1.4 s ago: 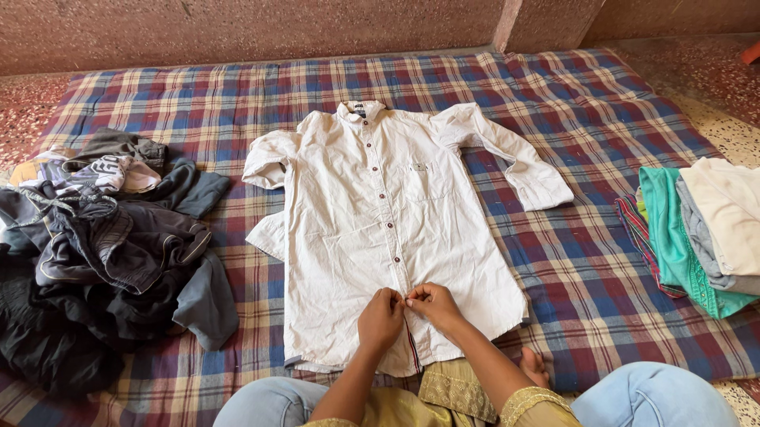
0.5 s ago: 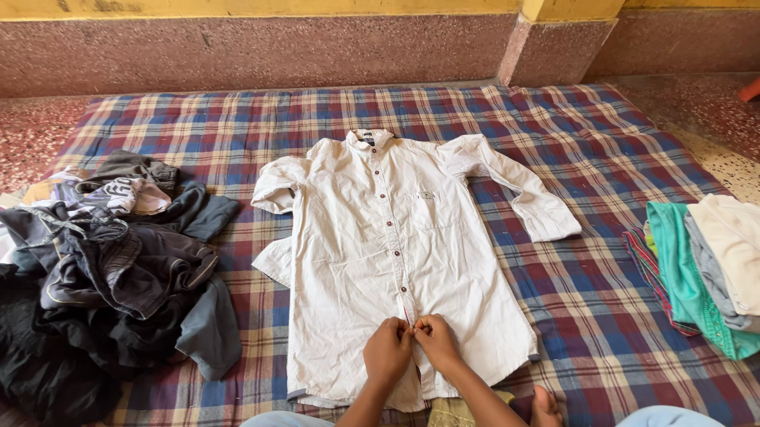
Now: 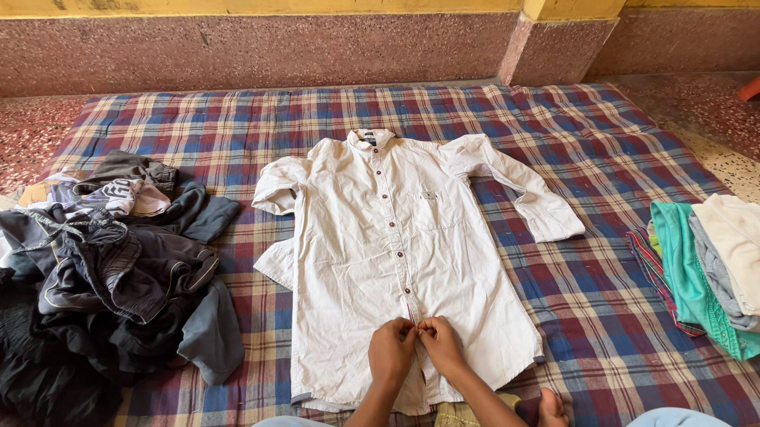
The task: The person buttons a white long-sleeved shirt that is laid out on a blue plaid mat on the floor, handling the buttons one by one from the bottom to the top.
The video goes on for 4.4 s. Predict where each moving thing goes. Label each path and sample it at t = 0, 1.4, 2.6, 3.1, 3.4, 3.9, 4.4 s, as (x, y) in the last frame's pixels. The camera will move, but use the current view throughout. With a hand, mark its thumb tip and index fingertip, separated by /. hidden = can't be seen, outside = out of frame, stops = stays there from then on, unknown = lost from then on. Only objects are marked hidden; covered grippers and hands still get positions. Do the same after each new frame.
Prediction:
white long-sleeved shirt: (400, 256) (395, 255) (392, 257) (392, 258) (392, 259) (391, 261) (393, 277)
left hand: (415, 329)/(411, 328) (401, 285)/(396, 286) (395, 295)/(394, 290) (394, 297)/(395, 291) (394, 298)/(397, 290) (391, 305)/(381, 295) (385, 313)/(378, 313)
right hand: (420, 332)/(420, 330) (410, 286)/(406, 282) (401, 293)/(407, 296) (400, 295)/(404, 297) (399, 303)/(404, 299) (417, 303)/(412, 289) (413, 318)/(415, 321)

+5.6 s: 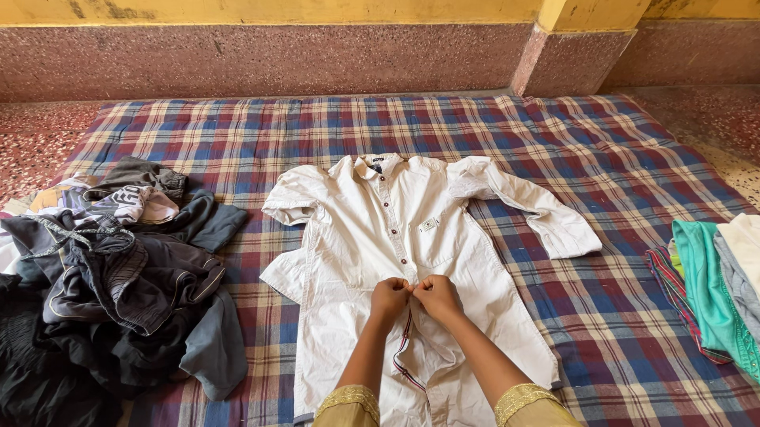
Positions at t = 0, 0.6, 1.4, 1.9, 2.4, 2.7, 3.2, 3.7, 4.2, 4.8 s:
white long-sleeved shirt: (407, 285) (408, 286) (407, 270) (403, 270) (404, 271) (404, 269) (404, 269) (403, 262) (400, 266) (401, 273)
left hand: (411, 288)/(410, 290) (402, 292)/(401, 295) (400, 263)/(396, 263) (398, 263)/(396, 265) (397, 268)/(399, 269) (396, 266)/(397, 266) (398, 262)/(398, 263) (395, 227)/(384, 227) (391, 222)/(391, 224) (388, 243)/(388, 244)
right hand: (413, 290)/(419, 295) (420, 291)/(416, 293) (408, 268)/(406, 264) (405, 265)/(405, 265) (406, 265)/(406, 268) (405, 266)/(404, 267) (404, 258)/(405, 258) (412, 248)/(408, 249) (400, 227)/(398, 223) (395, 244)/(399, 245)

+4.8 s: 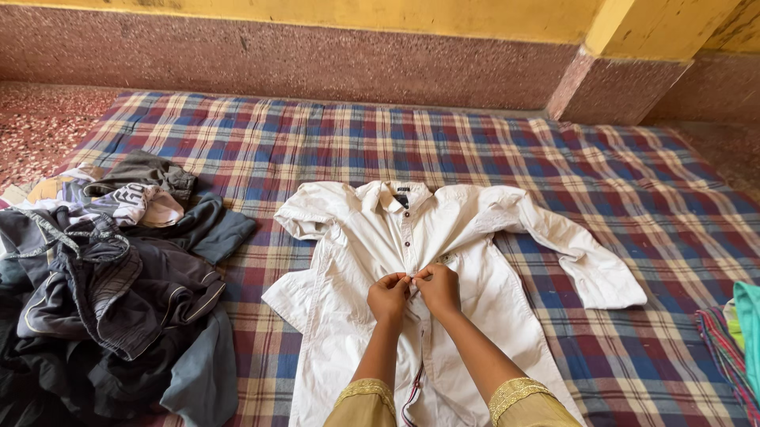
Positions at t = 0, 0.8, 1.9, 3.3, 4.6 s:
left hand: (407, 276)/(406, 276) (414, 280)/(412, 283) (415, 282)/(412, 285) (417, 285)/(414, 285) (411, 300)/(409, 288)
right hand: (415, 278)/(418, 280) (421, 282)/(421, 282) (422, 283)/(422, 281) (422, 285)/(422, 284) (417, 295)/(420, 299)

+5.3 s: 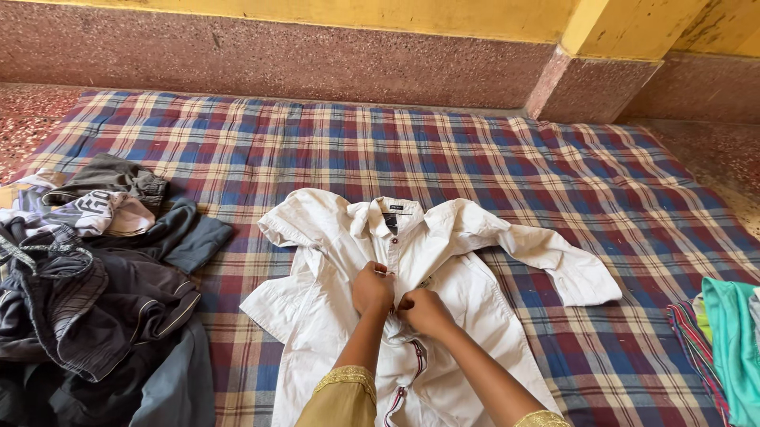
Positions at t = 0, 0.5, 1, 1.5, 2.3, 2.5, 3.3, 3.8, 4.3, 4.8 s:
right hand: (400, 315)/(402, 311) (396, 273)/(392, 271) (394, 280)/(395, 277) stops

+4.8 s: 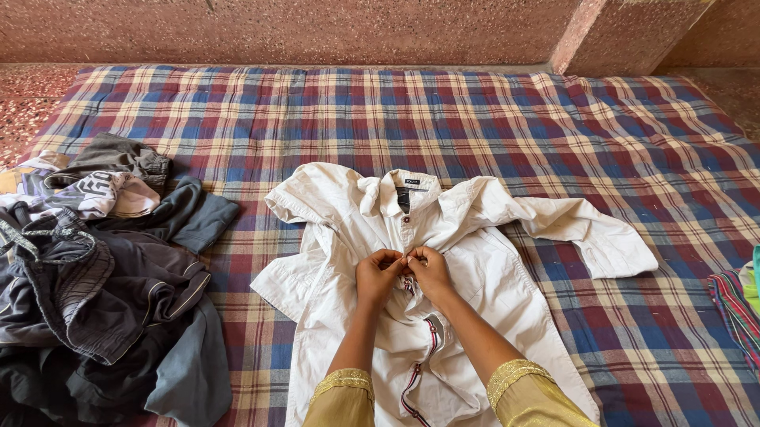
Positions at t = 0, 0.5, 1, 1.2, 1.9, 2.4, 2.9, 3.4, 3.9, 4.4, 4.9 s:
white long-sleeved shirt: (414, 293) (414, 294) (415, 299) (416, 306) (420, 317) stops
left hand: (405, 259)/(404, 258) (395, 259)/(402, 251) (396, 267)/(400, 254) (398, 286)/(402, 272) (408, 264)/(407, 263) (403, 264)/(403, 265) (401, 263)/(402, 266) (400, 266)/(402, 266) stops
right hand: (408, 258)/(406, 259) (411, 257)/(406, 258) (410, 262)/(407, 267) (410, 278)/(409, 284) (412, 288)/(411, 294) (416, 271)/(413, 275) stops

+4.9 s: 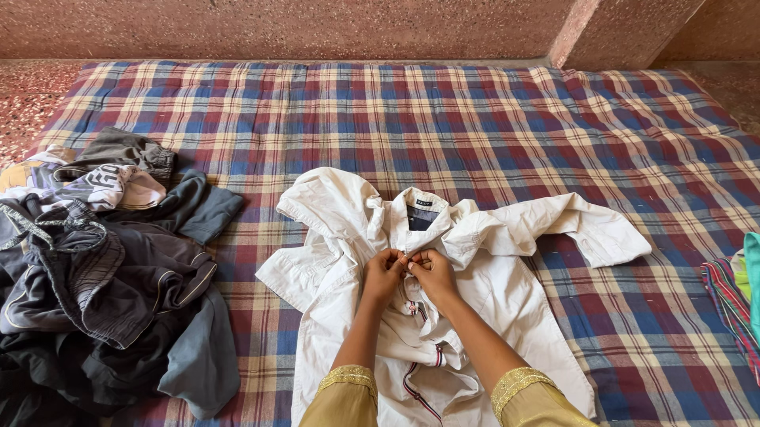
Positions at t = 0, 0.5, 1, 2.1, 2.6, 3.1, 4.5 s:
white long-sleeved shirt: (416, 302) (415, 302) (415, 303) (415, 302) (415, 302) (415, 303) (418, 274)
left hand: (405, 258)/(406, 259) (405, 259)/(403, 259) (407, 263)/(407, 259) (406, 266)/(406, 259) (404, 260)/(401, 258) (404, 253)/(395, 245) (397, 225)/(392, 204)
right hand: (410, 263)/(412, 261) (411, 263)/(410, 263) (411, 260)/(411, 262) (413, 267)/(409, 261) (416, 254)/(413, 256) (418, 251)/(415, 251) (442, 211)/(439, 205)

